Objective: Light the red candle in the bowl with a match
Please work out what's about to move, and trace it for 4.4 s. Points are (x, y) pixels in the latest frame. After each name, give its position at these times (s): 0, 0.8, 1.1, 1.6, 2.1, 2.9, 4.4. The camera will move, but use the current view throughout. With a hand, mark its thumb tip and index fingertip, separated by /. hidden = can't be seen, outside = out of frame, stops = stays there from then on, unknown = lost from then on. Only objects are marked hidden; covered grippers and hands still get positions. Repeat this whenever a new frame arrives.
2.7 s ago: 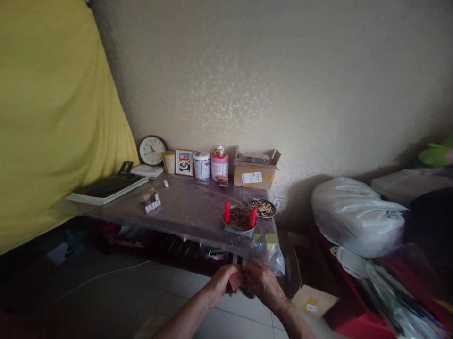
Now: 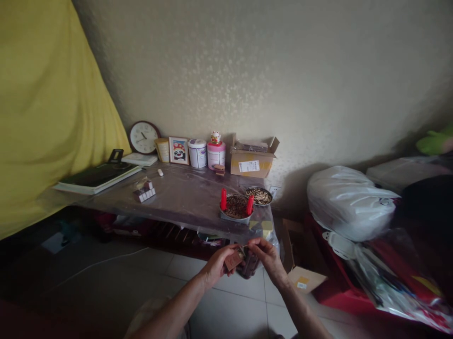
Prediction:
small reddish-brown matchbox: (233, 260) (233, 258) (232, 256) (232, 251) (234, 249) (235, 252) (236, 244)
wooden matchstick: (245, 246) (243, 246) (245, 244) hidden hidden hidden (252, 236)
left hand: (233, 249)/(242, 246) (234, 248)/(240, 243) (232, 245)/(240, 241) (230, 241)/(234, 233) (232, 241)/(235, 233) (233, 244)/(235, 248) (237, 246)/(239, 238)
right hand: (250, 243)/(248, 246) (246, 248)/(246, 252) (255, 240)/(253, 242) (237, 256)/(240, 240) (236, 258)/(240, 238) (238, 258)/(238, 247) (257, 241)/(256, 237)

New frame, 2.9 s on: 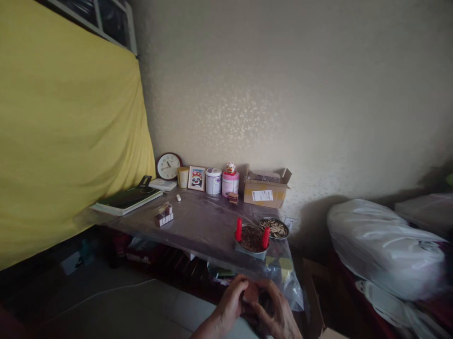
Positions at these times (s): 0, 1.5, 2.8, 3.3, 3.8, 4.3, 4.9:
small reddish-brown matchbox: (251, 293) (252, 282) (254, 284) (245, 274) stops
wooden matchstick: hidden (268, 274) (264, 279) (257, 270) (271, 263) (287, 253) (282, 240)
left hand: (248, 282)/(250, 287) (253, 285)/(254, 275) (254, 285)/(255, 280) (245, 271)/(246, 269) stops
right hand: (254, 301)/(253, 286) (275, 280)/(273, 276) (269, 284)/(266, 282) (266, 275)/(261, 271) (276, 271)/(273, 267) (295, 259)/(292, 260) (290, 244)/(287, 245)

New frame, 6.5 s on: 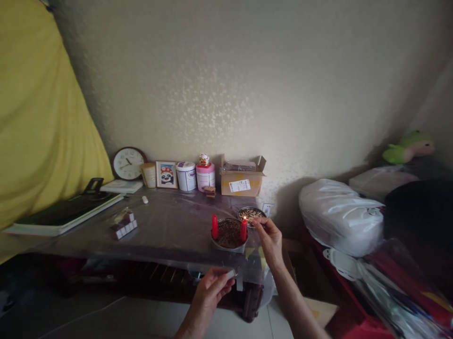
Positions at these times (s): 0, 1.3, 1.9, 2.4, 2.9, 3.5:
wooden matchstick: (249, 220) (249, 221) (255, 220) (282, 221) (268, 226) (257, 211)
right hand: (255, 222)/(255, 222) (255, 222)/(255, 223) (263, 220)/(265, 220) (293, 222)/(292, 224) (273, 227)/(273, 228) (260, 213)/(257, 213)

